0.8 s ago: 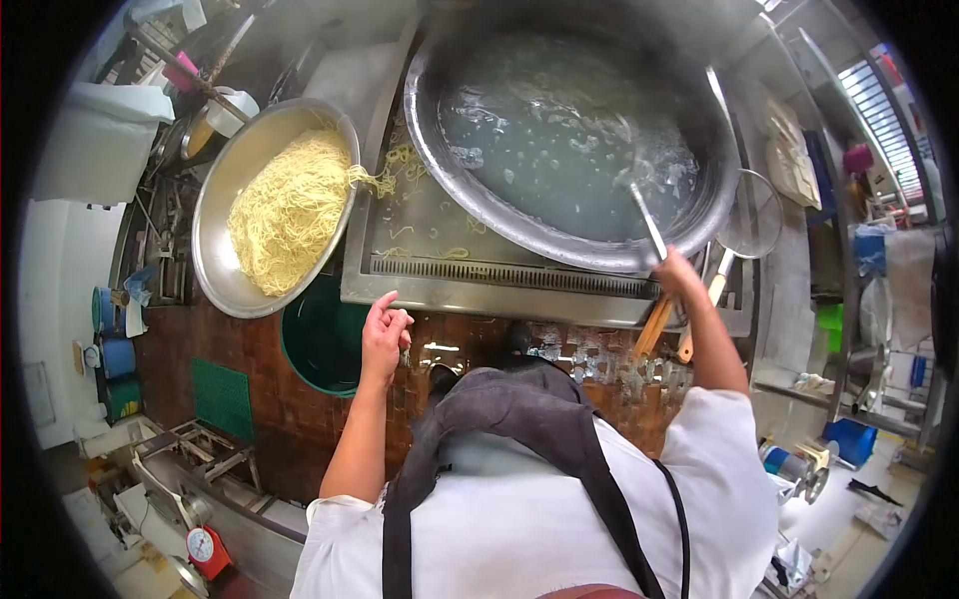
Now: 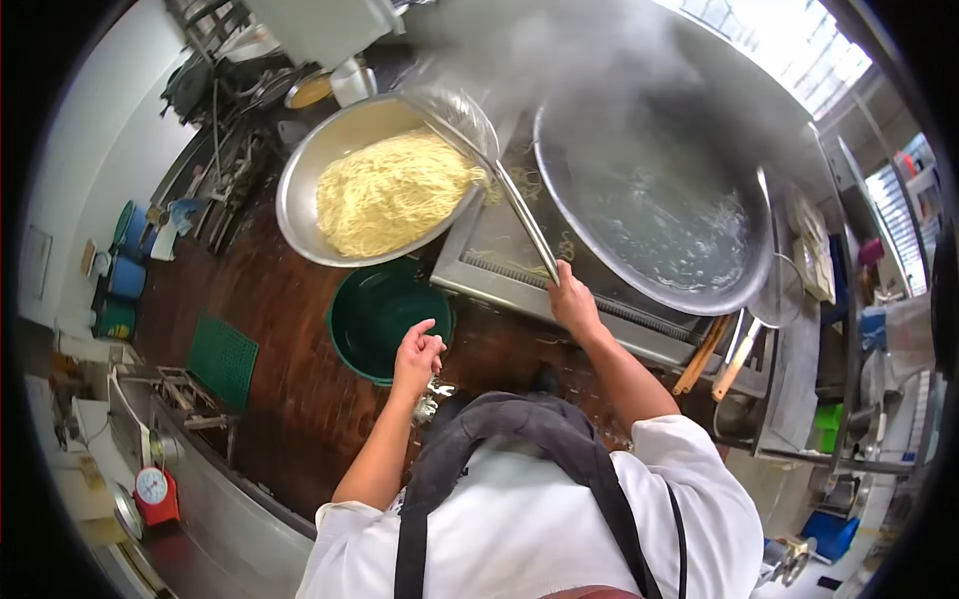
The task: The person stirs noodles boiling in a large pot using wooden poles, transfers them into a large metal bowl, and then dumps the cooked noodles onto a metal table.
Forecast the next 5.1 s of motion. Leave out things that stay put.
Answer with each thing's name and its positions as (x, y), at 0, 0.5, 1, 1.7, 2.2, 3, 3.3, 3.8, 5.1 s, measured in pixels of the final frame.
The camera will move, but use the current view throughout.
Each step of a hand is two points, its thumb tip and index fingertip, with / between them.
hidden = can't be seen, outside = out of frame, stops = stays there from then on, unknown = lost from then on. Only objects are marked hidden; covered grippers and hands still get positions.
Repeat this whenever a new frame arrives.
long-handled wire skimmer: (491, 165) (491, 189) (809, 307) (759, 324) (759, 319) (759, 319) (759, 319) (759, 319) hidden
small clump of noodle strands: (509, 183) (509, 183) (509, 183) (509, 183) (509, 183) (500, 182) (492, 177) (458, 150) hidden
left hand: (438, 338)/(434, 323) (449, 345)/(448, 330) (570, 352)/(566, 337) (573, 371)/(565, 354) (423, 352)/(421, 338) (360, 320)/(357, 317) (360, 289)/(358, 285) (378, 275)/(377, 272) (392, 244)/(394, 244)
right hand: (550, 285)/(560, 265) (546, 306)/(554, 286) (762, 372)/(772, 372) (730, 374)/(737, 375) (589, 300)/(599, 275) (510, 189)/(511, 168) (496, 193)/(503, 168) (458, 159)/(452, 152) (468, 130)/(470, 122)

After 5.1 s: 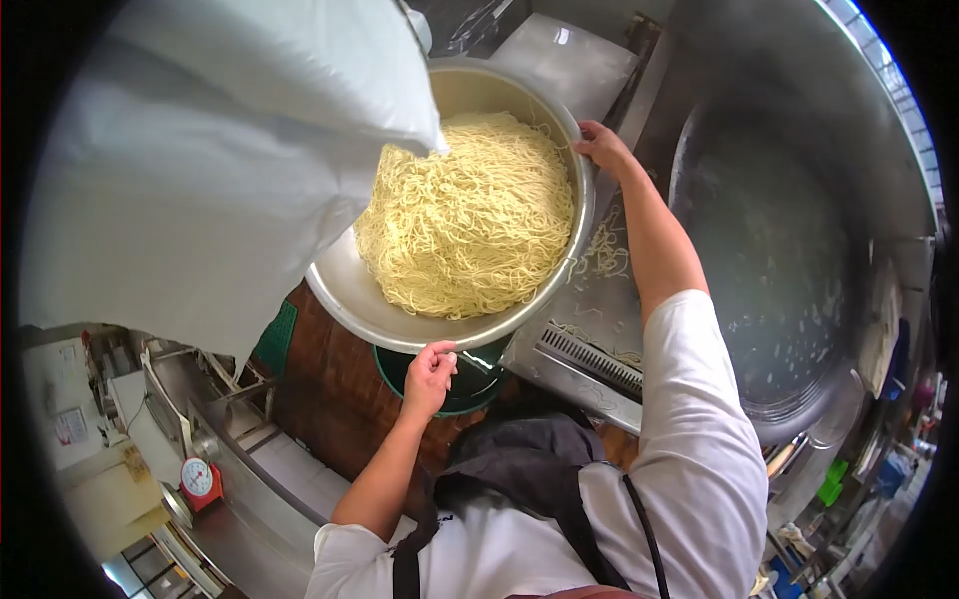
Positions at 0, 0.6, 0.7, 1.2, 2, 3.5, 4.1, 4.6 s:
large metal bowl: (450, 205) (448, 221) (451, 223) (438, 228) (470, 188) (261, 365) (155, 437) (114, 493)
pile of cooked yellow noodles: (468, 214) (467, 224) (469, 227) (458, 244) (473, 211) (253, 356) (120, 527) outside
left hand: (453, 356)/(454, 348) (453, 359)/(450, 356) (416, 342)/(409, 350) (376, 329)/(367, 332) (324, 241)/(312, 235) (396, 568)/(407, 560) (370, 502)/(359, 481) (314, 414)/(292, 396)
right hand: (571, 145)/(574, 128) (567, 209)/(579, 196) (564, 263)/(589, 245) (531, 232)/(524, 227) (580, 128)/(595, 126) (278, 139)/(285, 128) unknown

